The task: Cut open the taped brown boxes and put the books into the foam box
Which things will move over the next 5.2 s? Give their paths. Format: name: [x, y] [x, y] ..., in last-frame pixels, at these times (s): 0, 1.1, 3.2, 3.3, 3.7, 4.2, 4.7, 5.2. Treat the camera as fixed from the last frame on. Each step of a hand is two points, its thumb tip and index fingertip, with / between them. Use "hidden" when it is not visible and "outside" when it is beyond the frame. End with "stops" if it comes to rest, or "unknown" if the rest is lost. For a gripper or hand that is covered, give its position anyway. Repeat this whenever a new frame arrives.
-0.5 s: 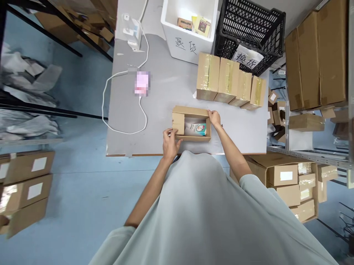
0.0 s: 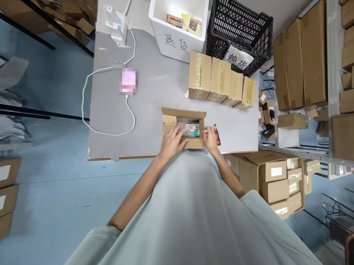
open brown cardboard box: [184, 129] [185, 132] hidden [185, 129] [183, 141] stops
small teal and white book: [191, 130] [191, 131] [193, 122] [192, 123] [187, 122] [176, 114] [198, 111] [191, 117]
left hand: [186, 139]/[187, 128] [188, 136]/[190, 136] [188, 126]/[192, 122] [180, 127]/[190, 122] [168, 126]/[175, 116] [165, 126]/[169, 121] [191, 135]/[195, 126] [184, 122]/[183, 119]

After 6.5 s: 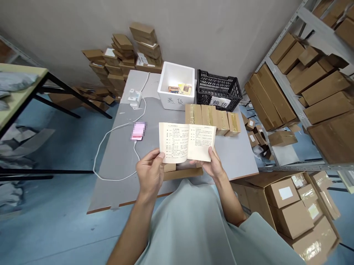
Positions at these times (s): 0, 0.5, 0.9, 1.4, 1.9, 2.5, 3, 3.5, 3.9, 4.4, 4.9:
small teal and white book: [188, 143] [188, 144] [191, 143] [185, 142] [192, 145] [182, 142] [175, 144] [175, 145] [183, 142] [178, 141] [180, 140]
left hand: [164, 151]/[163, 150] [162, 154]/[161, 154] [176, 154]/[173, 154] [171, 152]/[169, 151] [183, 149]/[181, 144] [184, 152]/[183, 150] [159, 149]/[155, 149] [158, 150]/[154, 152] [183, 151]/[180, 150] [172, 147]/[163, 143] [180, 146]/[174, 143]
right hand: [208, 145]/[197, 139] [214, 144]/[195, 144] [206, 146]/[195, 140] [201, 145]/[194, 141] [197, 143]/[192, 145] [173, 159]/[181, 138] [194, 149]/[191, 142] [194, 151]/[191, 143] [181, 153]/[182, 141] [189, 148]/[186, 140] [179, 154]/[184, 138]

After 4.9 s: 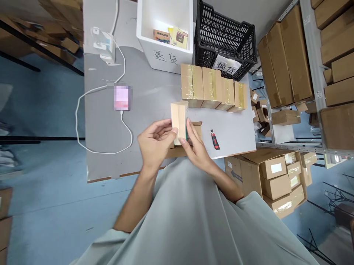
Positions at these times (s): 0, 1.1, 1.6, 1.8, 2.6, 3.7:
open brown cardboard box: [183, 146] [183, 146] [183, 146] [183, 146] [110, 196] hidden
small teal and white book: [179, 123] [173, 97] outside outside hidden hidden
left hand: [179, 128]/[170, 122] [172, 103]/[163, 100] [50, 2]/outside [123, 112]/[127, 113] [75, 226]/[74, 217] unknown
right hand: [179, 139]/[183, 116] [182, 107]/[182, 104] [211, 57]/[209, 49] [208, 118]/[205, 115] [135, 194]/[145, 170] unknown

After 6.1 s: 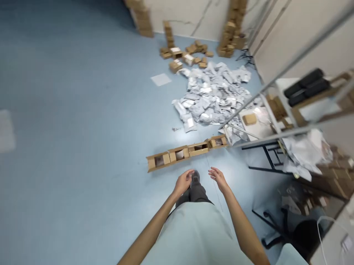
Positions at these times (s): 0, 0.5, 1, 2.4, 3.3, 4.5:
left hand: [192, 178]/[196, 171] [274, 231]/[276, 223] outside outside outside outside
right hand: [210, 169]/[210, 169] outside/[294, 247] outside outside outside outside

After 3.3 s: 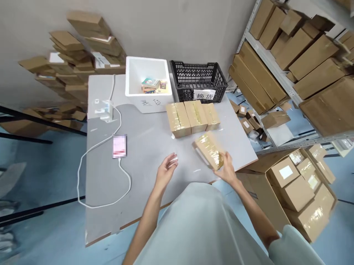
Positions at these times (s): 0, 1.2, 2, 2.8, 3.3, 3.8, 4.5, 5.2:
taped brown box with white label: [209, 151] [181, 170] [179, 167] [179, 169] [179, 168] [180, 166] [179, 167] [176, 169]
left hand: [176, 163]/[174, 154] [170, 174]/[170, 174] [176, 182]/[170, 178] [163, 180]/[162, 177] [168, 179]/[168, 177] [167, 177]/[168, 174] [168, 181]/[166, 178] [161, 177]/[161, 175]
right hand: [214, 170]/[218, 153] [190, 161]/[193, 161] [193, 173]/[195, 163] [200, 164]/[200, 162] [195, 168]/[195, 165] [196, 162]/[195, 165] [196, 169]/[196, 170] [192, 165]/[191, 159]

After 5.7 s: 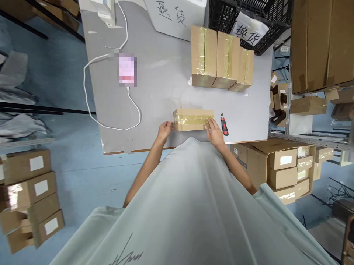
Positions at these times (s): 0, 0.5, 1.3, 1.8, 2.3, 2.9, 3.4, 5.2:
taped brown box with white label: [194, 119] [193, 117] [194, 119] [199, 119] [184, 120] [200, 120] [192, 120] [191, 124]
left hand: [172, 119]/[174, 122] [182, 118]/[181, 117] [169, 116]/[172, 117] [184, 118]/[183, 117] [167, 120]/[167, 120] [181, 116]/[183, 121] [178, 121]/[177, 119] [189, 84]/[173, 76]
right hand: [205, 126]/[206, 119] [207, 119]/[204, 117] [202, 123]/[199, 118] [214, 120]/[214, 116] [199, 123]/[195, 118] [215, 122]/[215, 118] [201, 123]/[200, 123] [235, 92]/[248, 95]

